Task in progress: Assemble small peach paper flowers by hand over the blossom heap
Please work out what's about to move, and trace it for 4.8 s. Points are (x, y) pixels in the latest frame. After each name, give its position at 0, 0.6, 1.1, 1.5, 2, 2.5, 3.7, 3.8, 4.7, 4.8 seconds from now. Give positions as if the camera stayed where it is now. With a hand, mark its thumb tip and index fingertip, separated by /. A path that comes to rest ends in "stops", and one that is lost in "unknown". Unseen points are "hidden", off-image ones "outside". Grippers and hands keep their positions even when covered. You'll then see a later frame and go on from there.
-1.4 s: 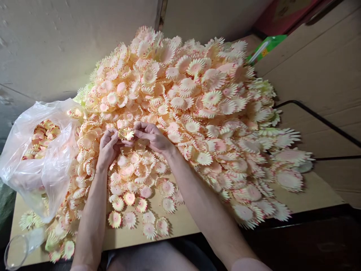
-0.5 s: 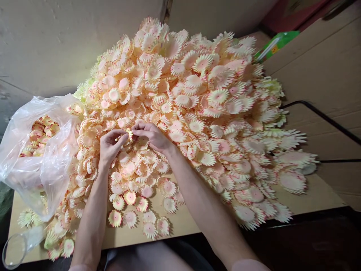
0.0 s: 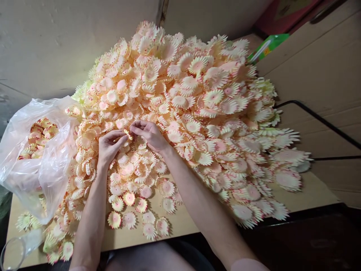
left hand: (128, 138)/(126, 136) (125, 137)/(124, 135) (126, 139)/(126, 136) (128, 140)/(125, 138) (121, 138)/(120, 139) (122, 137)/(121, 137) (128, 140)/(123, 141) (127, 140)/(123, 141) (124, 138)/(121, 142) (124, 139)/(120, 143)
right hand: (131, 129)/(131, 130) (130, 136)/(131, 131) (132, 133)/(135, 132) (130, 135)/(136, 134) (133, 134)/(136, 137) (128, 133)/(131, 131) (127, 139)/(129, 135) (127, 139)/(130, 135) (127, 133)/(131, 138) (127, 133)/(134, 138)

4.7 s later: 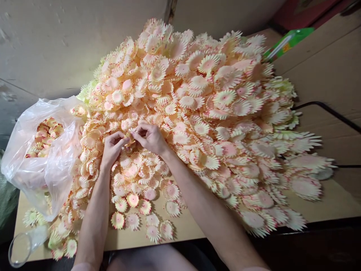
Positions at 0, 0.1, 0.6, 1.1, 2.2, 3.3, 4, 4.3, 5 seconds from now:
left hand: (128, 139)/(125, 142) (128, 139)/(124, 143) (123, 134)/(122, 136) (126, 135)/(125, 136) (126, 136)/(124, 135) (129, 137)/(126, 137) (128, 137)/(127, 138) stops
right hand: (131, 133)/(136, 138) (131, 133)/(138, 138) (134, 128)/(148, 131) (128, 143)/(130, 140) (130, 141)/(132, 144) stops

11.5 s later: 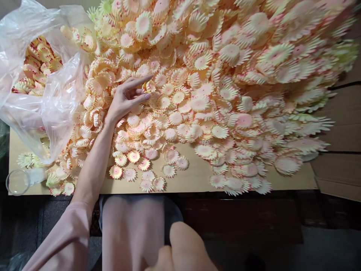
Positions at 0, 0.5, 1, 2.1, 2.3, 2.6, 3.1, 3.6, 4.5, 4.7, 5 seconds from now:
small stack of peach paper flower petals: (143, 87) (145, 85) (143, 85) (133, 77) (146, 83) (145, 85) (146, 87) (146, 89) (147, 82) (148, 82) (140, 83)
left hand: (147, 98)/(147, 80) (150, 99)/(150, 79) (148, 97)/(146, 77) (138, 84)/(136, 74) (148, 97)/(145, 77) (147, 95)/(147, 81) (148, 95)/(146, 80) (147, 97)/(147, 80) (145, 85)/(143, 81) (146, 86)/(144, 81) (138, 82)/(135, 79)

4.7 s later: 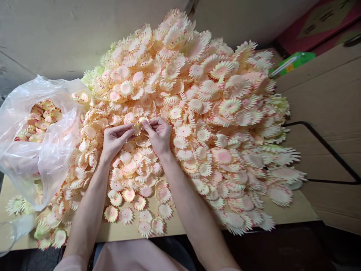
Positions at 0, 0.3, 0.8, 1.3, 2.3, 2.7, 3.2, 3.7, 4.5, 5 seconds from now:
left hand: (136, 132)/(134, 126) (128, 129)/(126, 124) (131, 132)/(127, 122) (129, 129)/(126, 123) (134, 135)/(131, 126) (133, 133)/(131, 128) (134, 135)/(132, 129) (137, 138)/(132, 134) (127, 128)/(124, 131) (128, 130)/(127, 130)
right hand: (142, 121)/(148, 126) (156, 112)/(159, 120) (145, 128)/(147, 126) (134, 130)/(138, 129) (135, 132)/(139, 128) (135, 133)/(138, 128) (136, 132)/(139, 127) (135, 136)/(139, 129) (147, 132)/(149, 129) (132, 132)/(142, 133)

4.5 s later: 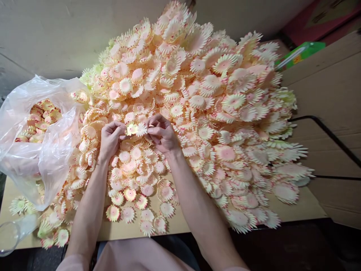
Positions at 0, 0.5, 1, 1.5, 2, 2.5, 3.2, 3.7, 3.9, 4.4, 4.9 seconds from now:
small stack of peach paper flower petals: (131, 129) (133, 128) (132, 129) (126, 124) (132, 127) (134, 129) (135, 127) (135, 127) (135, 127) (135, 127) (132, 129)
left hand: (127, 126)/(124, 129) (128, 128)/(128, 129) (127, 125)/(120, 129) (126, 125)/(118, 126) (129, 128)/(127, 130) (133, 129)/(132, 127) (132, 129)/(128, 132) stops
right hand: (147, 131)/(150, 127) (132, 131)/(143, 131) (136, 131)/(147, 138) (140, 124)/(143, 115) (132, 134)/(129, 130) (133, 130)/(141, 124) (133, 136)/(132, 134) (133, 135)/(132, 133) (133, 135)/(132, 133) (134, 133)/(133, 133) (135, 132)/(132, 130)

